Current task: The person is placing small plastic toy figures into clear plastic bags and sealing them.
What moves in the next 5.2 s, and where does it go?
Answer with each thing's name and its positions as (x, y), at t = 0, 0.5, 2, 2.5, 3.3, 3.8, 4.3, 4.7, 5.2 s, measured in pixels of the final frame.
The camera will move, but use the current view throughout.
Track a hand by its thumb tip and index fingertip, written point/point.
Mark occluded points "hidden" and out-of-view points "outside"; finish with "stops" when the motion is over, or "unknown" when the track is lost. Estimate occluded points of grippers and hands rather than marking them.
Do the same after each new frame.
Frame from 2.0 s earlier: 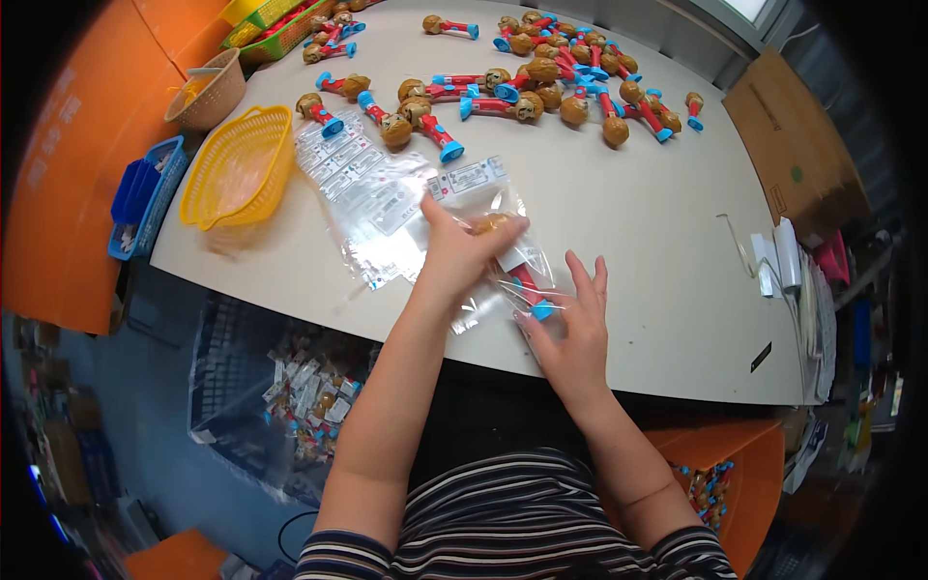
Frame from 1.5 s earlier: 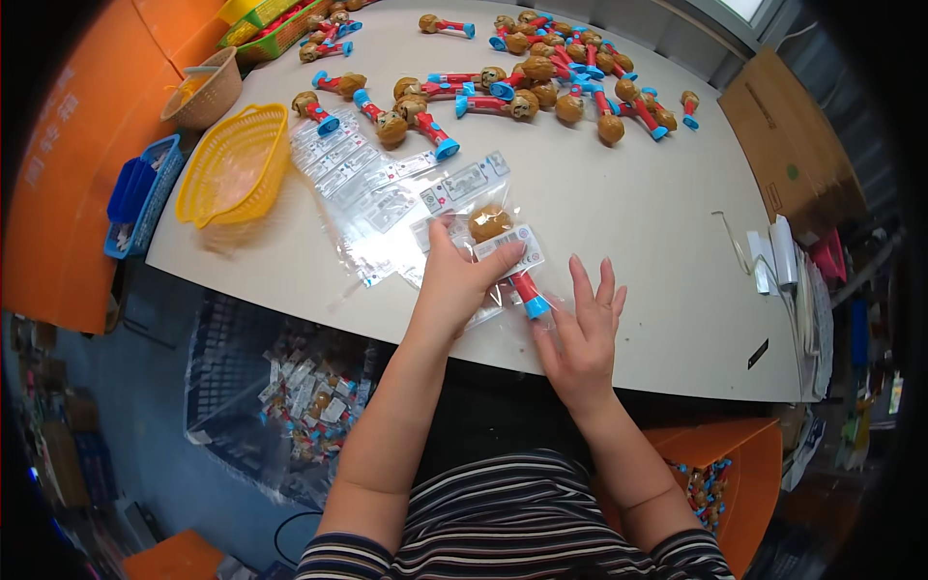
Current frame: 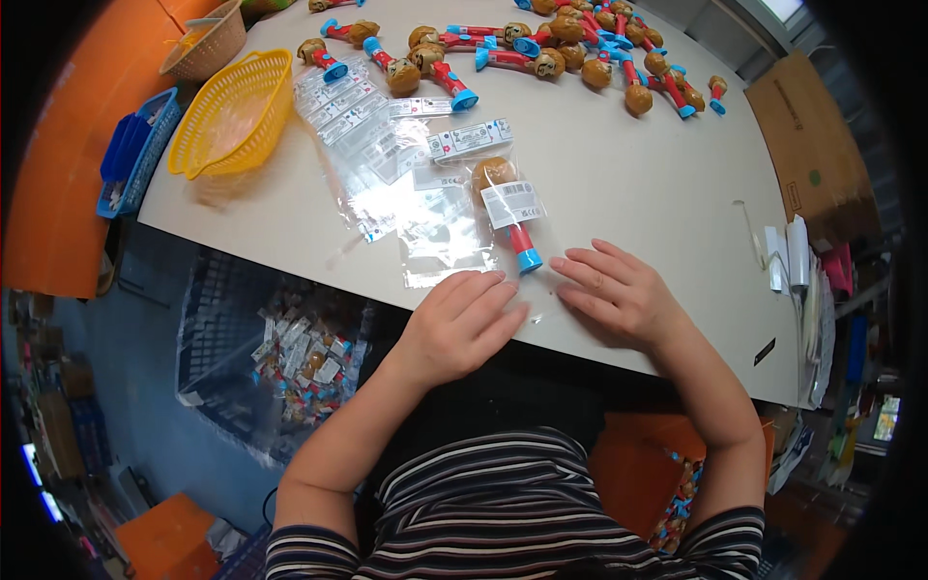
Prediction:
toy figure in clear plastic bag: (508, 207) (510, 218) (471, 223) hidden hidden hidden hidden hidden hidden
red and blue toy figure with brown head: (444, 75) (444, 75) (444, 75) (444, 75) (444, 75) (444, 75) (445, 77) (513, 164) (527, 229)
clear plastic bag with label: (442, 225) (442, 225) (442, 225) (442, 225) (431, 186) (408, 171) (412, 173) (407, 171) (393, 175)
left hand: (500, 321)/(516, 304) (495, 326)/(498, 319) (474, 278)/(427, 214) (290, 347)/(262, 341) (473, 254)/(467, 242) (461, 235)/(449, 206) (444, 226)/(448, 204) (464, 221)/(463, 207) (465, 200)/(463, 198)
right hand: (578, 297)/(572, 288) (567, 313)/(571, 312) (558, 272)/(551, 241) (541, 285)/(534, 276) (487, 229)/(474, 241) (454, 200)/(466, 227) (454, 91)/(482, 94) (558, 187)/(550, 188) (554, 260)/(556, 245)

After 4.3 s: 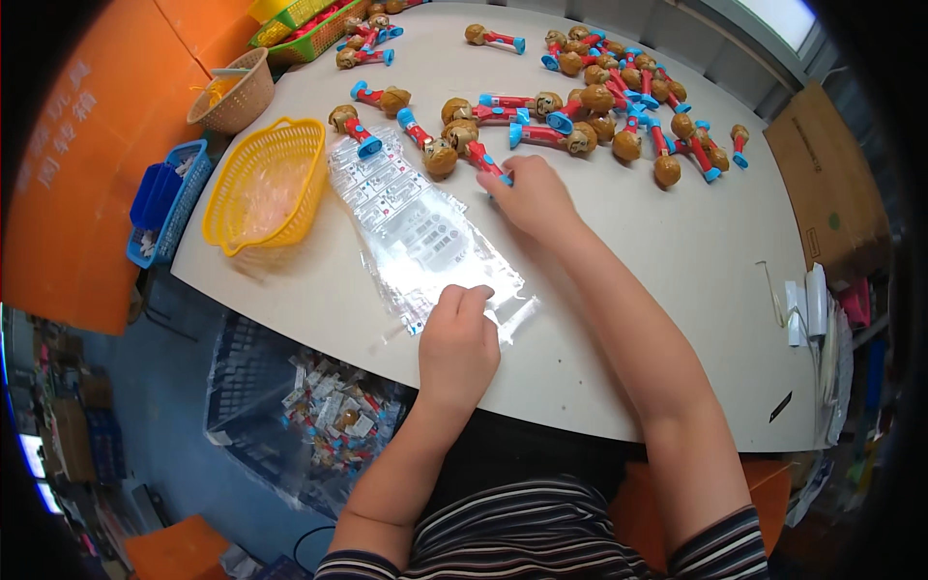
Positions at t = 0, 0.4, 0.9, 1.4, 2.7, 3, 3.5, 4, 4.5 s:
red and blue toy figure with brown head: (478, 155) (550, 269) (560, 323) (564, 314) (530, 329) (502, 342) (488, 317) stops
clear plastic bag with label: (448, 257) (443, 253) (431, 261) (442, 257) (487, 298) (477, 320) (486, 305) (492, 304) (495, 307)
left hand: (481, 315)/(484, 296) (499, 309)/(499, 296) (501, 292)/(499, 289) (519, 297)/(516, 293) (556, 364)/(554, 355) (566, 372)/(565, 363) (556, 382)/(556, 373) (538, 388)/(538, 380) (560, 393)/(559, 381)
right hand: (487, 171)/(514, 170) (590, 288)/(582, 285) (583, 349)/(585, 332) (577, 351)/(584, 328) (573, 381)/(572, 353) (576, 365)/(585, 340) (557, 357)/(551, 310) (563, 360)/(556, 361) (569, 363)/(547, 367)

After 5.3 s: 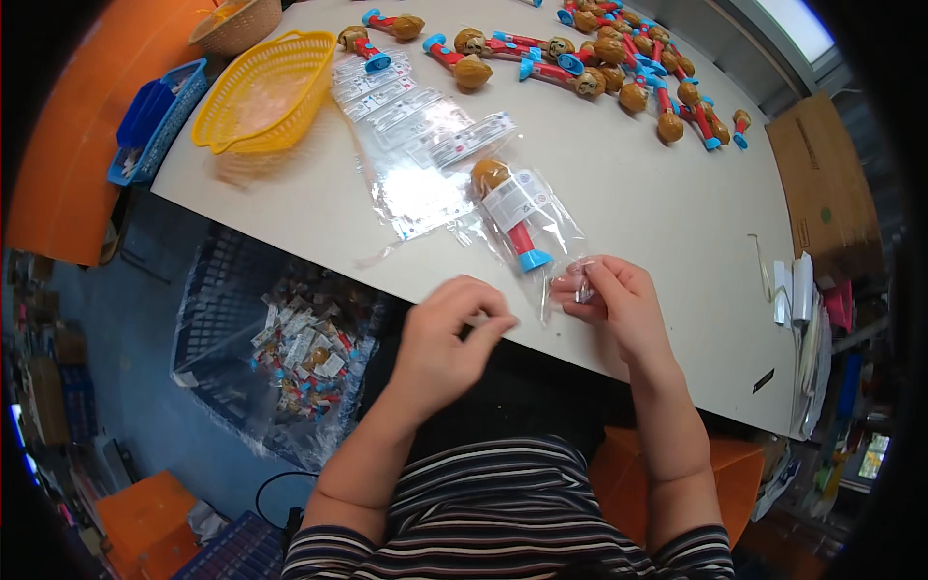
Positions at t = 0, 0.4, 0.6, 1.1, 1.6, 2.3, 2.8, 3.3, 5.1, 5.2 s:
red and blue toy figure with brown head: (510, 216) (489, 206) (487, 208) (501, 206) (495, 205) (498, 200) (501, 202) (501, 202) (551, 215) (555, 218)
clear plastic bag with label: (519, 209) (500, 198) (500, 200) (513, 201) (507, 200) (512, 194) (514, 197) (514, 197) (551, 207) (551, 208)
left hand: (505, 321)/(498, 317) (549, 318)/(547, 301) (548, 312)/(541, 307) (507, 314)/(499, 304) (550, 312)/(547, 304) (285, 326)/(293, 325) (200, 86)/(214, 83) (436, 253)/(456, 216) (552, 224)/(502, 172) (558, 229)/(506, 186)
right hand: (585, 264)/(563, 275) (562, 274)/(537, 284) (557, 277)/(532, 288) (571, 267)/(549, 281) (560, 279)/(534, 286) (568, 264)/(549, 282) (568, 267)/(548, 286) (581, 280)/(580, 250) (597, 283)/(627, 248) (585, 288)/(598, 253)

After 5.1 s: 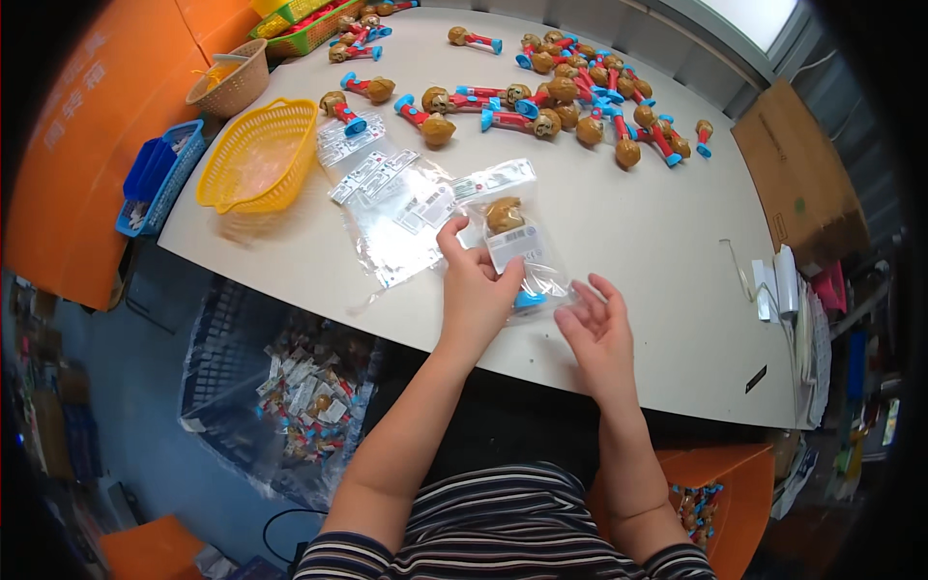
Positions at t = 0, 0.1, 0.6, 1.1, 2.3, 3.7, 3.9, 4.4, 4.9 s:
red and blue toy figure with brown head: (515, 254) (517, 256) (506, 299) (508, 301) (487, 310) (430, 349) (427, 353) (345, 380) hidden
clear plastic bag with label: (515, 246) (514, 247) (506, 287) (505, 287) (478, 287) (423, 329) (421, 338) (337, 370) hidden
left hand: (519, 262)/(471, 220) (523, 265)/(475, 232) (510, 259)/(490, 233) (423, 250)/(469, 231) (359, 263)/(452, 226) (370, 333)/(395, 274) (362, 338)/(390, 281) (287, 363)/(321, 325) (291, 360)/(284, 355)
right hand: (565, 310)/(593, 275) (554, 316)/(565, 283) (548, 333)/(541, 310) (541, 360)/(538, 306) (516, 362)/(525, 322) (486, 392)/(493, 335) (476, 384)/(492, 332) (461, 392)/(455, 346) (530, 320)/(531, 305)

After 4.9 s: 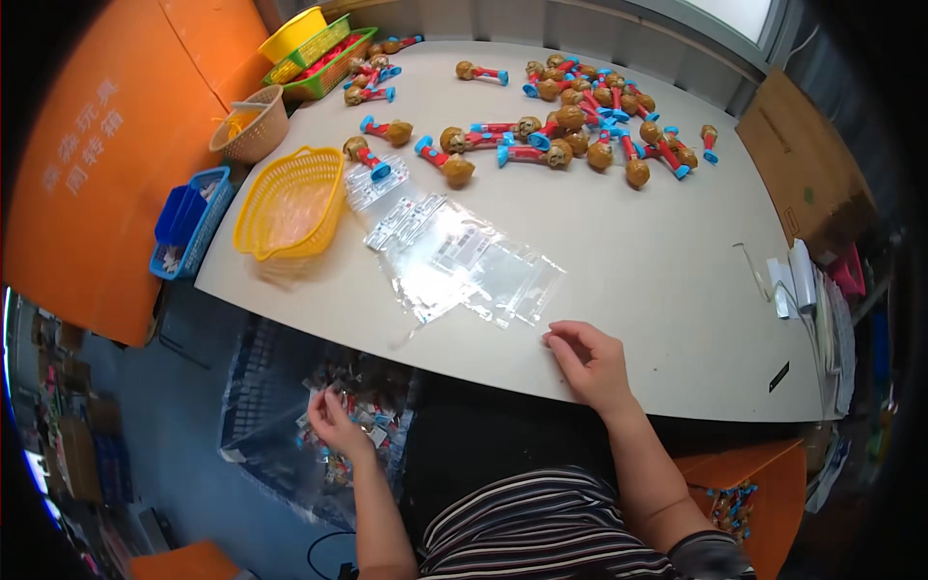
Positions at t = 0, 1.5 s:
left hand: (330, 394)/(323, 388) (513, 307)/(512, 293)
right hand: (553, 342)/(553, 329) (508, 289)/(522, 310)

